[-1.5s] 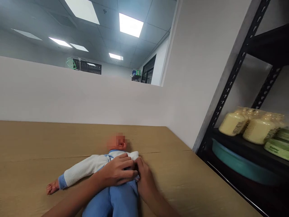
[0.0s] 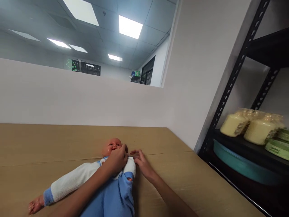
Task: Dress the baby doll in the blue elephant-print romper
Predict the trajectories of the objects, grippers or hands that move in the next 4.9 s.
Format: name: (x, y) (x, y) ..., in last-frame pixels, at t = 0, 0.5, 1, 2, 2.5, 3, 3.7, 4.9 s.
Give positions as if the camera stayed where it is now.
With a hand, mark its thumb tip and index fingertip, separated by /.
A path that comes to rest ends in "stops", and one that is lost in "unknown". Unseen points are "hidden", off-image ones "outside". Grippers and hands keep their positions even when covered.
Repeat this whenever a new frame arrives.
baby doll in blue elephant-print romper: (113, 182) (112, 185) (117, 183) (119, 185) (119, 184) (117, 182) (121, 181) (117, 183)
left hand: (124, 155)/(127, 153) (127, 156)/(129, 158) (133, 177)/(130, 172) (133, 187)/(137, 186) (136, 160)/(134, 158) (132, 155)/(129, 154) (133, 153)/(131, 151) (133, 149)/(133, 149)
right hand: (134, 162)/(131, 155) (135, 168)/(132, 160) (136, 164)/(138, 156) (134, 166)/(138, 158) (151, 156)/(145, 155) (136, 167)/(137, 159) (147, 174)/(141, 161) (146, 171)/(141, 158)

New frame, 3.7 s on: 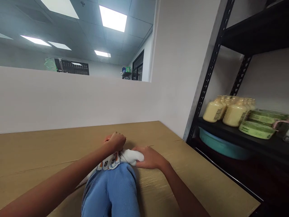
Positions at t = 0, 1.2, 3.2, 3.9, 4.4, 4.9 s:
baby doll in blue elephant-print romper: (112, 175) (108, 179) hidden hidden (106, 181) (104, 190)

